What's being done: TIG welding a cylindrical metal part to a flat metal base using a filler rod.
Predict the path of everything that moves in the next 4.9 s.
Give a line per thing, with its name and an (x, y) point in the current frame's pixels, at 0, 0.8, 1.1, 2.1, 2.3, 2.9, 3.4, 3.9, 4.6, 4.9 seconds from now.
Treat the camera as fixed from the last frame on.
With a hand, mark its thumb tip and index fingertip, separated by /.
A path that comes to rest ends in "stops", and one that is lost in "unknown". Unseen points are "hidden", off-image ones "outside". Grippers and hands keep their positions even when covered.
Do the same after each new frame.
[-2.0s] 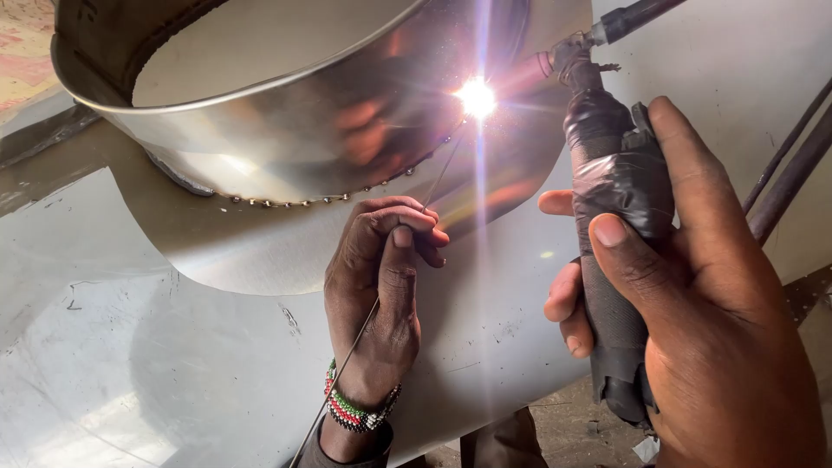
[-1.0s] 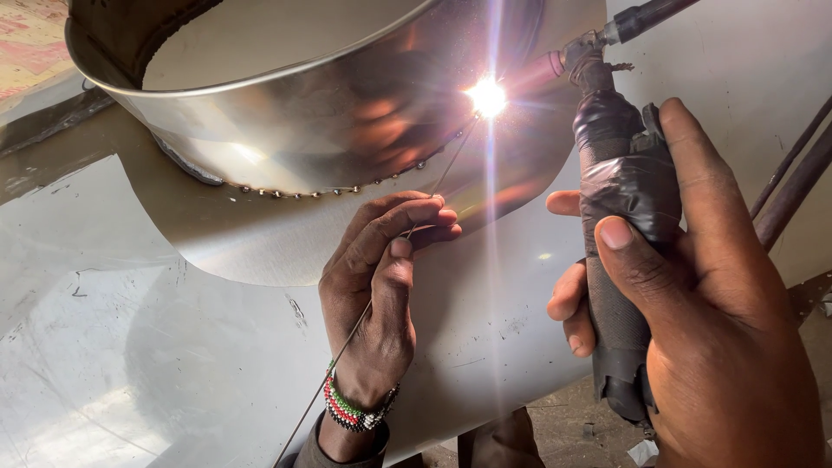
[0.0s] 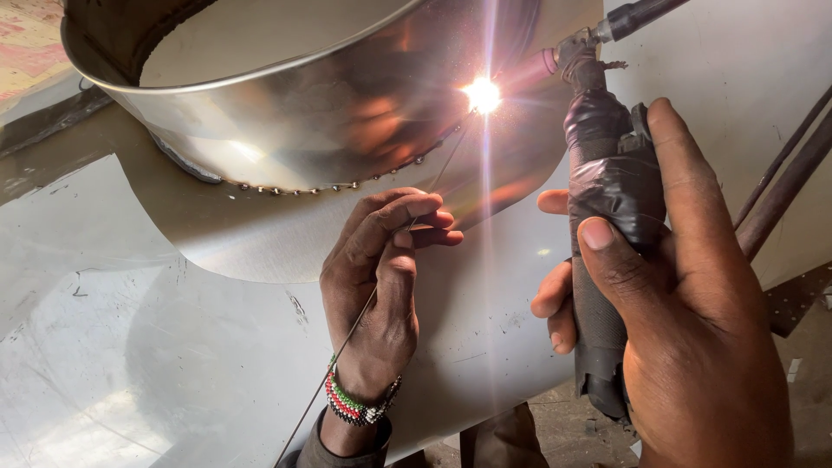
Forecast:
left hand: (398, 250)/(438, 205) (405, 238)/(444, 203) (402, 233)/(443, 202) (406, 230)/(439, 210) (404, 228)/(441, 211) (396, 229)/(440, 203) (392, 232)/(438, 200) (398, 240)/(439, 198) (406, 224)/(436, 220) (400, 227)/(444, 213)

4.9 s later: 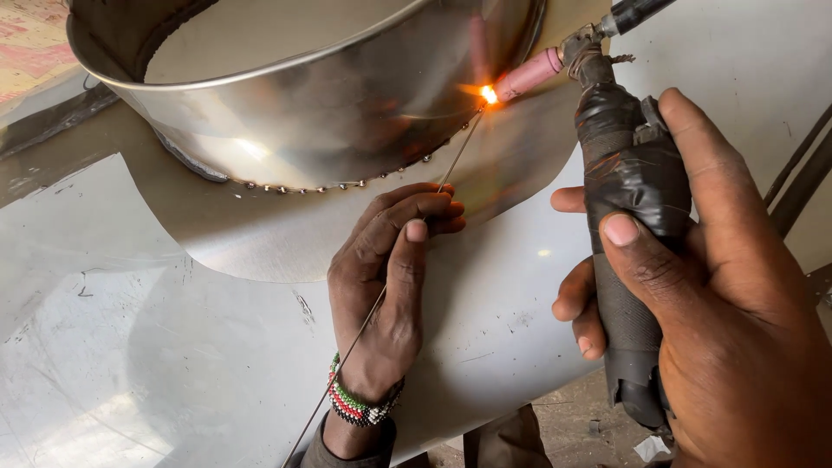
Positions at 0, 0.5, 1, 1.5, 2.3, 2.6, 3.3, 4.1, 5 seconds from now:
TIG torch with black taped handle: (633, 205) (631, 202) (633, 206) (625, 211) (619, 218) (614, 220) (608, 225) (602, 231) (609, 229)
thin metal filler rod: (381, 295) (380, 295) (382, 295) (381, 294) (379, 297) (377, 295) (370, 297) (364, 301) (363, 304)
left hand: (411, 223)/(455, 210) (403, 224)/(454, 203) (406, 217)/(448, 214) (409, 219)/(448, 224) (405, 219)/(450, 215) (399, 224)/(450, 215) (394, 228)/(433, 219) (381, 231)/(434, 223) (384, 226)/(434, 225)
right hand: (618, 219)/(661, 96) (614, 224)/(666, 88) (625, 217)/(665, 96) (614, 224)/(665, 103) (613, 233)/(659, 115) (600, 242)/(663, 114) (603, 240)/(655, 122) (587, 251)/(650, 129) (602, 243)/(643, 123)

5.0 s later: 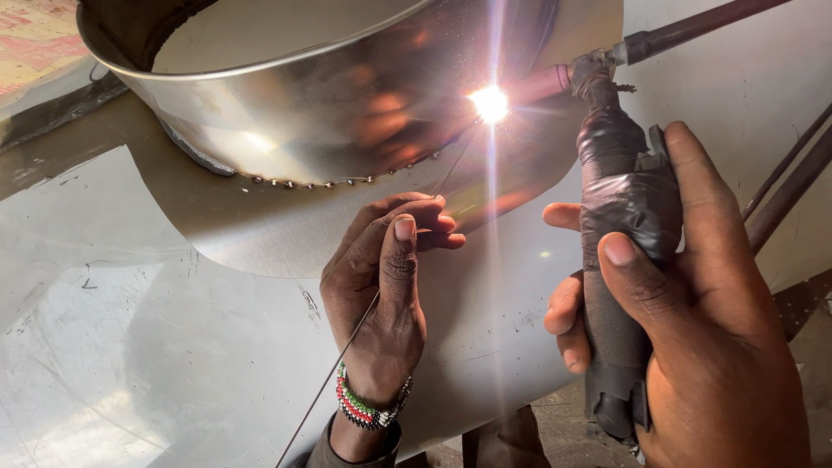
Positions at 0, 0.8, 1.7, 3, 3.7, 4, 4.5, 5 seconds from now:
TIG torch with black taped handle: (627, 226) (623, 226) (617, 230) (604, 238) (605, 242) (618, 238) (628, 251) (637, 239)
thin metal filler rod: (374, 299) (376, 298) (366, 299) (363, 301) (359, 302) (367, 297) (330, 341) (329, 339)
left hand: (397, 221)/(447, 221) (407, 221)/(448, 219) (387, 225)/(441, 218) (373, 239)/(426, 241) (360, 247)/(426, 237) (397, 258)/(417, 256) (325, 287)/(412, 250) (340, 264)/(408, 263)
right hand: (621, 239)/(662, 120) (618, 245)/(666, 118) (606, 247)/(664, 124) (585, 257)/(654, 139) (586, 263)/(654, 144) (604, 260)/(669, 135) (599, 253)/(686, 111) (621, 247)/(675, 110)

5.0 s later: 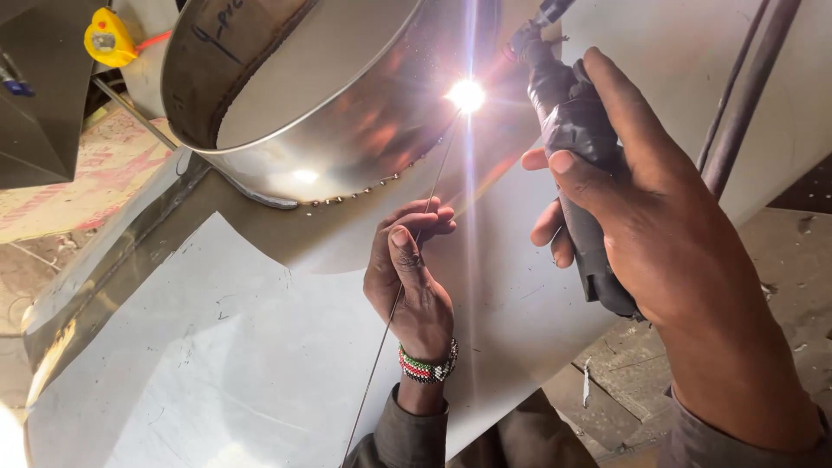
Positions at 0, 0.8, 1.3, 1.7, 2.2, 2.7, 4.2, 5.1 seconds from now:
TIG torch with black taped handle: (581, 147) (581, 155) (582, 153) (575, 156) (572, 159) (565, 162) (563, 168) (549, 178)
left hand: (391, 233)/(438, 224) (409, 228)/(444, 211) (399, 238)/(443, 209) (392, 238)/(440, 221) (391, 235)/(438, 222) (391, 238)/(438, 221) (394, 231)/(441, 219) (383, 236)/(432, 217)
right hand: (563, 154)/(580, 53) (564, 161)/(598, 67) (569, 161)/(589, 71) (557, 161)/(590, 73) (557, 166)/(588, 76) (547, 173)/(579, 76) (547, 177)/(578, 81) (532, 187)/(571, 90)

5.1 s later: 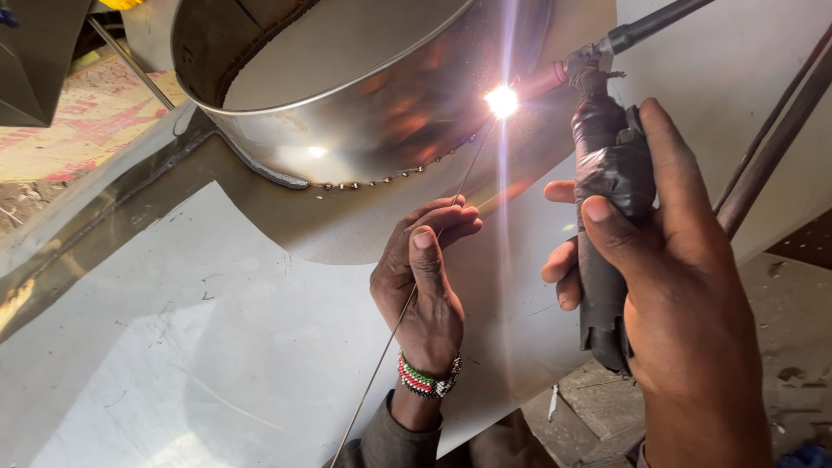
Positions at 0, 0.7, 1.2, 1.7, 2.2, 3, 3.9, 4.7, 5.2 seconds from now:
TIG torch with black taped handle: (612, 192) (599, 195) (603, 194) (601, 194) (601, 194) (592, 200) (590, 201) (587, 204) (582, 207)
left hand: (416, 233)/(467, 218) (430, 235)/(457, 231) (411, 238)/(457, 227) (415, 238)/(457, 227) (409, 240)/(455, 229) (413, 235)/(454, 227) (413, 235)/(454, 228) (407, 237)/(452, 233) (395, 239)/(449, 232)
right hand: (599, 200)/(647, 101) (582, 205)/(637, 107) (585, 198)/(637, 107) (586, 203)/(636, 105) (590, 199)/(634, 105) (571, 207)/(628, 114) (578, 207)/(633, 120) (571, 211)/(623, 124) (566, 213)/(623, 126)

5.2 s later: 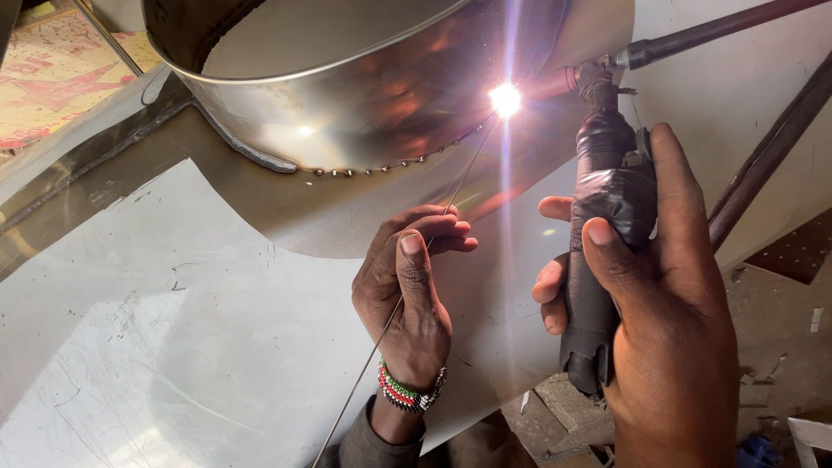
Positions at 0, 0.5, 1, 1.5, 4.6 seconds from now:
right hand: (600, 218)/(660, 125) (590, 221)/(658, 129) (586, 228)/(652, 132) (588, 228)/(652, 128) unknown

